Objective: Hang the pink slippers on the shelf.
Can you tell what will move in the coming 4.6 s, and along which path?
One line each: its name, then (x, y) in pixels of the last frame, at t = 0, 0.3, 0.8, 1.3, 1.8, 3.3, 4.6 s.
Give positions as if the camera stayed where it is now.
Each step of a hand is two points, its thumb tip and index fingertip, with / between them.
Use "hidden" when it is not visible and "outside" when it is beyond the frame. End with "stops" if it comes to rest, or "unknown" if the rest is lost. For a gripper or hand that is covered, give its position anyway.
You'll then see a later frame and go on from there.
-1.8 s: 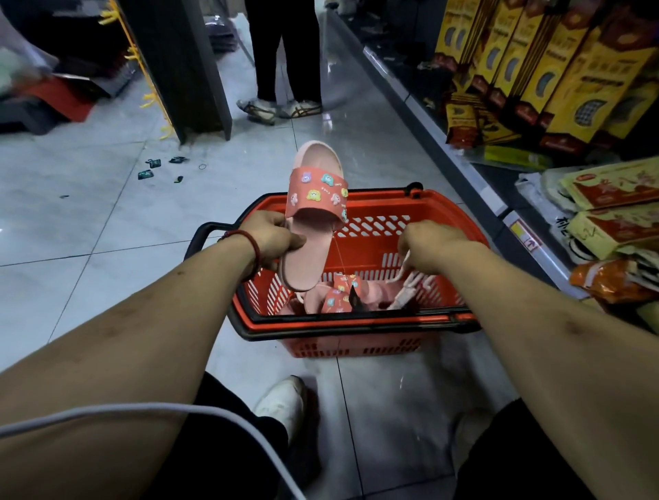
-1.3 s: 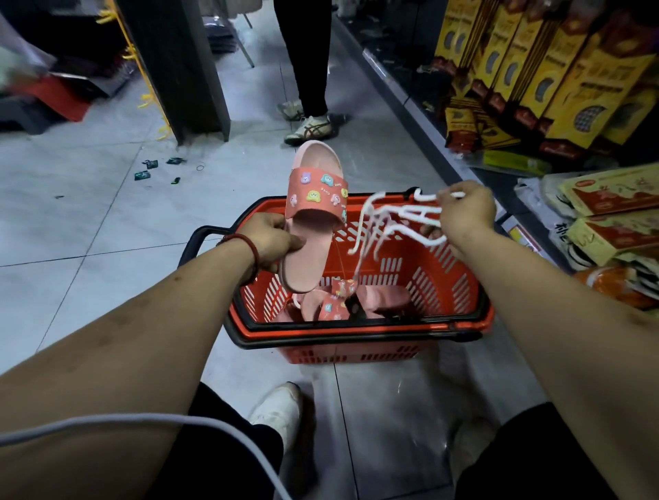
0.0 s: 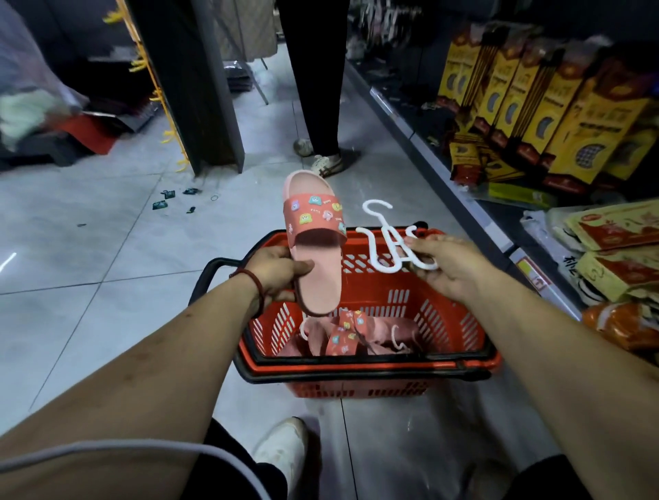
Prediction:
pink slipper with cartoon strap: (314, 241) (315, 241) (318, 240) (336, 232) (345, 220) (379, 236) (354, 267)
white plastic slipper hanger: (390, 241) (374, 231) (362, 236) (324, 240) (317, 235) (315, 238) (343, 230)
left hand: (311, 265)/(309, 258) (313, 264)/(312, 258) (314, 263)/(314, 257) (320, 243)/(339, 249) (338, 232)/(342, 239) (317, 236)/(320, 228) (345, 231)/(346, 229)
right hand: (400, 245)/(415, 240) (382, 255)/(385, 234) (372, 263)/(364, 245) (334, 257)/(330, 249) (339, 232)/(327, 231) (377, 234)/(386, 229) (354, 256)/(356, 250)

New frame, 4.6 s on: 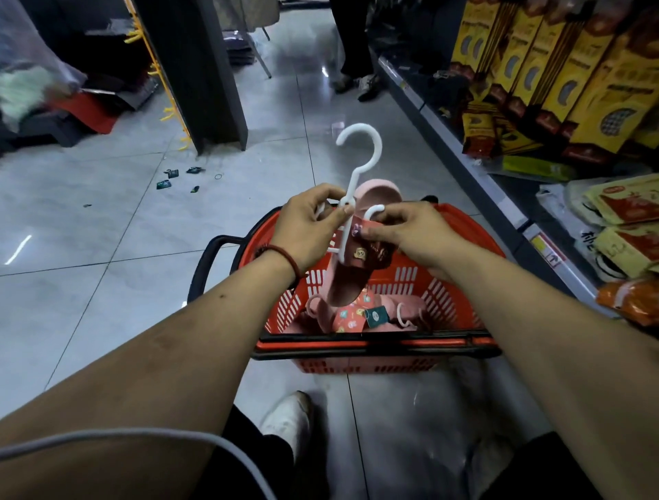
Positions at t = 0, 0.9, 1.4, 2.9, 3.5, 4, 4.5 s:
pink slipper with cartoon strap: (360, 243) (425, 242) (422, 246) (381, 227) (363, 241) (368, 254) (413, 241)
white plastic slipper hanger: (348, 204) (399, 223) (398, 213) (359, 193) (338, 204) (341, 220) (383, 204)
pink slipper with cartoon strap: (346, 319) (355, 320) (330, 267) (318, 237) (309, 248) (312, 261) (342, 239)
left hand: (350, 205)/(352, 202) (367, 331)/(339, 308) (344, 268)/(327, 235) (330, 263)/(327, 197) (316, 226)/(314, 221) (324, 231)/(320, 222) (352, 208)/(353, 199)
right hand: (360, 231)/(363, 225) (411, 239)/(415, 230) (409, 226)/(410, 224) (386, 206)/(388, 208) (369, 217)/(369, 220) (363, 234)/(368, 235) (393, 215)/(405, 212)

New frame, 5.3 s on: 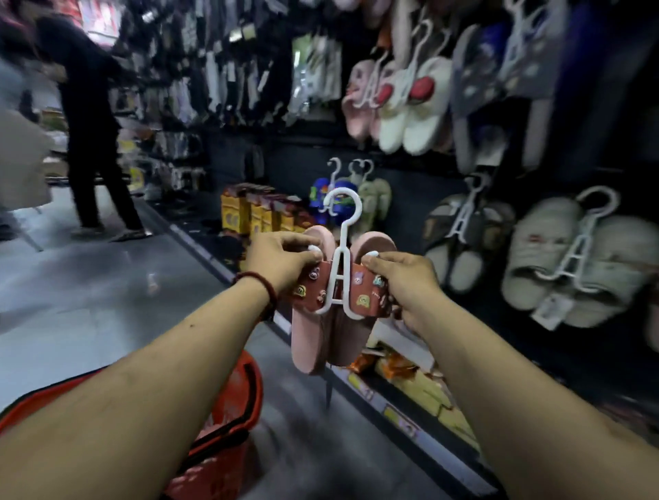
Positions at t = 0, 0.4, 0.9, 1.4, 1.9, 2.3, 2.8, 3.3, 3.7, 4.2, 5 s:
pink slipper with cartoon strap: (361, 297) (546, 311) outside outside outside outside outside hidden hidden hidden hidden
white plastic slipper hanger: (342, 256) (524, 262) outside outside outside outside outside hidden hidden hidden hidden
pink slipper with cartoon strap: (312, 297) (488, 299) outside outside outside outside outside hidden hidden hidden hidden
left hand: (322, 255)/(321, 243) (482, 260)/(484, 253) outside outside outside outside (620, 306)/(610, 264) (305, 319)/(289, 283) (144, 367)/(120, 330) (101, 448)/(76, 423) (103, 483)/(111, 470)
right hand: (360, 261)/(363, 263) (534, 269)/(538, 269) outside outside outside outside outside (328, 288)/(340, 252) (179, 327)/(195, 285) (158, 410)/(169, 372) (171, 450)/(172, 433)

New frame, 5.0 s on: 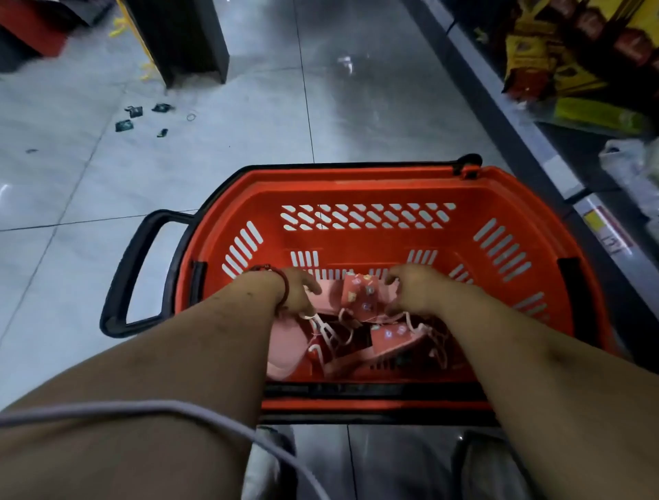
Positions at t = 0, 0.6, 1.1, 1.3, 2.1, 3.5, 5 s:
pink slipper with cartoon strap and tag: (356, 296) (350, 296) (381, 257) (374, 229) (317, 264) (203, 229) (257, 211)
white plastic slipper hanger: (322, 328) (316, 310) (269, 298) (261, 306) (324, 346) (318, 278) (301, 113)
left hand: (312, 312)/(318, 294) (307, 256)/(308, 258) (260, 213)/(265, 224) (246, 197)/(253, 212) (349, 276)/(342, 197) (206, 118)/(234, 138) (287, 174)/(264, 200)
right hand: (387, 313)/(386, 285) (357, 292)/(359, 286) (396, 242)/(389, 234) (410, 217)/(403, 218) (361, 216)/(359, 221) (281, 241)/(267, 262) (386, 161)/(402, 55)

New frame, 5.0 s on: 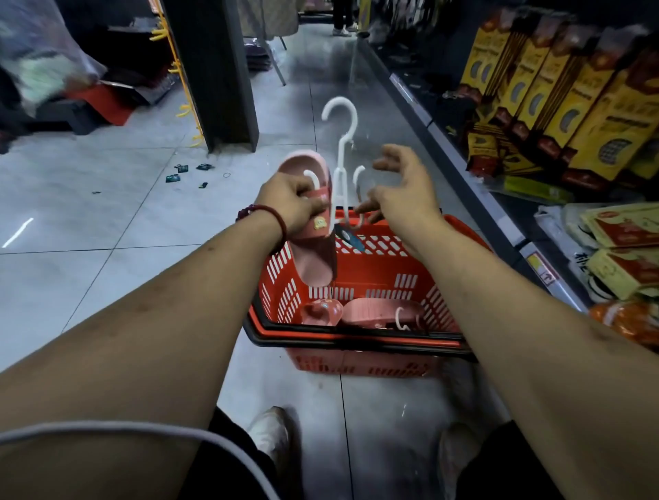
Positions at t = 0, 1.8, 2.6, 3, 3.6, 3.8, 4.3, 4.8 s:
pink slipper with cartoon strap and tag: (311, 218) (273, 183) (323, 258) (336, 257) (353, 235) (347, 235) (332, 244) (300, 241)
white plastic slipper hanger: (340, 173) (287, 142) (363, 224) (373, 218) (383, 195) (377, 194) (366, 207) (344, 190)
pink slipper with cartoon strap: (320, 312) (311, 299) (415, 220) (435, 210) (415, 237) (408, 236) (380, 251) (380, 239)
left hand: (328, 200)/(317, 211) (288, 171)/(279, 178) (346, 244)/(318, 247) (354, 237)/(332, 243) (361, 220)/(341, 228) (356, 218)/(344, 224) (344, 231)/(340, 233) (325, 215)/(312, 225)
right hand: (375, 195)/(382, 153) (332, 292)/(335, 290) (440, 204)/(434, 219) (454, 191)/(451, 208) (426, 216)/(427, 230) (418, 217)/(420, 228) (373, 240)/(376, 234) (367, 222)/(369, 206)

